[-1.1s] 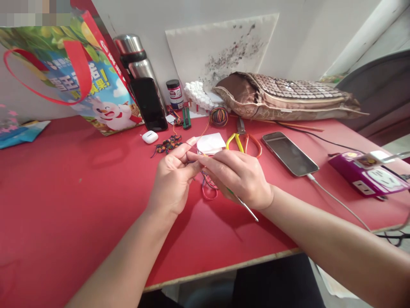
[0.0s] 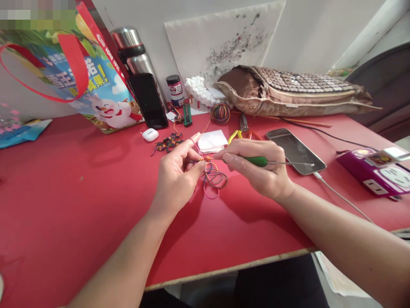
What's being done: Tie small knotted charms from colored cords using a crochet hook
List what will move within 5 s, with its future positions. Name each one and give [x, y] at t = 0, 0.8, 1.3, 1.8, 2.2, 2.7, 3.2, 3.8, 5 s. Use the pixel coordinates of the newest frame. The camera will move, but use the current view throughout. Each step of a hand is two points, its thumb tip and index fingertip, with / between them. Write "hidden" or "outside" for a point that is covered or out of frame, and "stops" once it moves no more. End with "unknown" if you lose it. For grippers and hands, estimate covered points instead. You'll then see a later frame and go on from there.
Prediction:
green-handled crochet hook: [252, 160] [249, 152] [239, 146] [231, 152] [230, 150] [230, 152] [225, 161] [238, 155] [258, 147]
multicolored cord with knotted charm: [208, 161] [214, 163] [205, 151] [203, 154] [202, 153] [204, 153] [206, 157] [208, 161] [209, 169]
left hand: [211, 159]/[206, 137] [222, 165]/[212, 137] [208, 152]/[202, 132] [208, 152]/[194, 128] [206, 155]/[195, 129] [210, 152]/[194, 129] [212, 151]/[187, 124] [214, 161]/[206, 132] [218, 167]/[217, 138]
right hand: [226, 156]/[217, 168] [230, 145]/[222, 157] [224, 138]/[213, 143] [220, 142]/[207, 148] [220, 143]/[208, 144] [222, 142]/[209, 145] [213, 155]/[201, 145] [226, 142]/[211, 156] [244, 133]/[234, 152]

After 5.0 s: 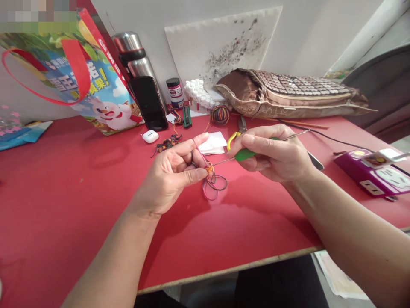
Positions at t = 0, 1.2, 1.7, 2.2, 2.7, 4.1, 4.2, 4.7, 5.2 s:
green-handled crochet hook: [256, 149] [230, 149] [231, 148] [228, 155] [237, 161] [237, 159] [237, 159] [236, 161] [230, 157]
multicolored cord with knotted charm: [209, 170] [207, 153] [203, 153] [207, 159] [209, 163] [210, 156] [210, 156] [210, 156] [206, 154]
left hand: [218, 169]/[216, 140] [210, 153]/[196, 128] [206, 154]/[197, 132] [213, 157]/[199, 133] [224, 165]/[205, 130] [210, 157]/[196, 126] [211, 157]/[195, 125] [213, 156]/[199, 127] [211, 155]/[198, 133]
right hand: [242, 136]/[233, 154] [218, 143]/[211, 145] [221, 142]/[213, 142] [212, 151]/[206, 150] [211, 158]/[205, 158] [216, 154]/[206, 155] [215, 154]/[207, 153] [222, 156]/[209, 154] [218, 154]/[209, 146]

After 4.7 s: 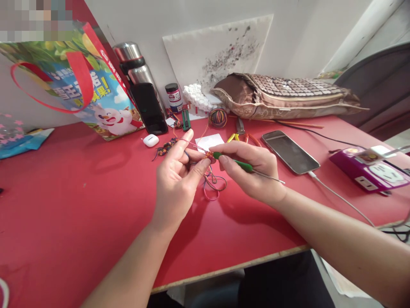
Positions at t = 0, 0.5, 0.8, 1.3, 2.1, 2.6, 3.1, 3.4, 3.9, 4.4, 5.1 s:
green-handled crochet hook: [234, 162] [228, 158] [236, 155] [249, 153] [251, 150] [252, 150] [250, 149] [249, 150] [241, 159] [235, 162] [234, 157]
multicolored cord with knotted charm: [209, 157] [206, 156] [214, 169] [215, 173] [213, 170] [212, 169] [210, 162] [207, 160] [203, 159] [199, 158] [202, 160]
left hand: [213, 157]/[198, 130] [210, 156]/[197, 136] [219, 170]/[213, 138] [220, 175]/[222, 140] [218, 172]/[219, 142] [218, 168]/[216, 144] [216, 162]/[204, 136] [212, 160]/[199, 135] [209, 159]/[196, 140] [205, 156]/[188, 135] [208, 157]/[194, 133]
right hand: [221, 158]/[208, 156] [217, 155]/[208, 149] [226, 141]/[220, 158] [233, 139]/[229, 157] [234, 136]/[230, 154] [234, 135]/[231, 154] [233, 132]/[229, 152] [232, 132]/[229, 152] [225, 142]/[222, 162] [221, 146]/[215, 162] [224, 138]/[218, 157]

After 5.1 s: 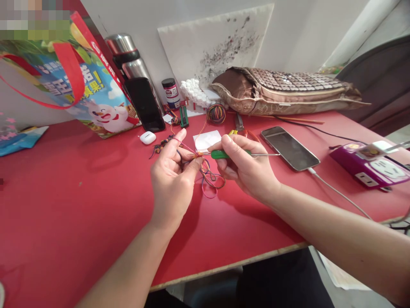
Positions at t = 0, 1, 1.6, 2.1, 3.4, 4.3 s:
green-handled crochet hook: [231, 154] [224, 173] [238, 156] [245, 146] [243, 145] [241, 145]
multicolored cord with knotted charm: [199, 157] [199, 160] [199, 158] [204, 164] [206, 160] [206, 158]
left hand: [205, 154]/[190, 130] [206, 155]/[189, 127] [200, 156]/[192, 127] [203, 162]/[205, 131] [207, 162]/[205, 132] [208, 160]/[207, 129]
right hand: [221, 133]/[215, 154] [205, 170]/[194, 162] [217, 147]/[224, 163] [223, 138]/[228, 152] [225, 136]/[227, 147] [228, 133]/[227, 147]

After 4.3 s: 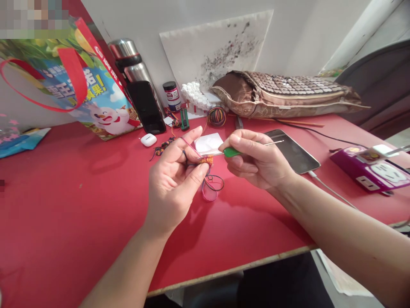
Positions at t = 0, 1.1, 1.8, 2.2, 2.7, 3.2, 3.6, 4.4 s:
green-handled crochet hook: [242, 149] [249, 149] [246, 152] [237, 160] [233, 170] [246, 157] [246, 158] [252, 145]
multicolored cord with knotted charm: [207, 162] [206, 166] [201, 160] [196, 157] [195, 158] [202, 163] [203, 163] [215, 173]
left hand: [208, 163]/[208, 133] [210, 166]/[209, 129] [206, 158]/[197, 129] [198, 155]/[177, 112] [198, 155]/[164, 109] [204, 163]/[192, 122] [204, 162]/[197, 126] [213, 174]/[225, 134]
right hand: [229, 137]/[228, 151] [232, 143]/[233, 153] [225, 144]/[228, 155] [220, 155]/[213, 158] [213, 172]/[203, 168] [224, 150]/[222, 161] [218, 152]/[228, 168] [227, 121]/[232, 153]

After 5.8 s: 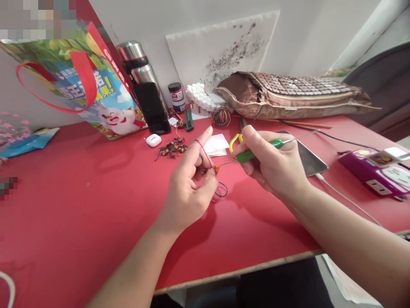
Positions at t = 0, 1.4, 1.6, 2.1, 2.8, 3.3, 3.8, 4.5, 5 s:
green-handled crochet hook: [259, 151] [235, 157] [236, 159] [243, 162] [253, 155] [250, 166] [249, 170] [256, 169] [258, 161]
multicolored cord with knotted charm: [215, 171] [208, 168] [212, 172] [212, 169] [222, 163] [217, 165] [220, 165] [228, 183] [221, 174]
left hand: [216, 167]/[220, 129] [214, 165]/[201, 121] [220, 168]/[205, 121] [221, 167]/[204, 123] [222, 161]/[209, 134] [218, 161]/[201, 129] [223, 163]/[204, 130] [225, 180]/[232, 146] [221, 176]/[221, 135]
right hand: [244, 121]/[235, 156] [227, 146]/[227, 161] [229, 149]/[227, 162] [221, 168]/[208, 162] [241, 150]/[230, 155] [235, 166]/[221, 162] [239, 168]/[220, 154] [248, 158]/[240, 176] [252, 151]/[244, 166]

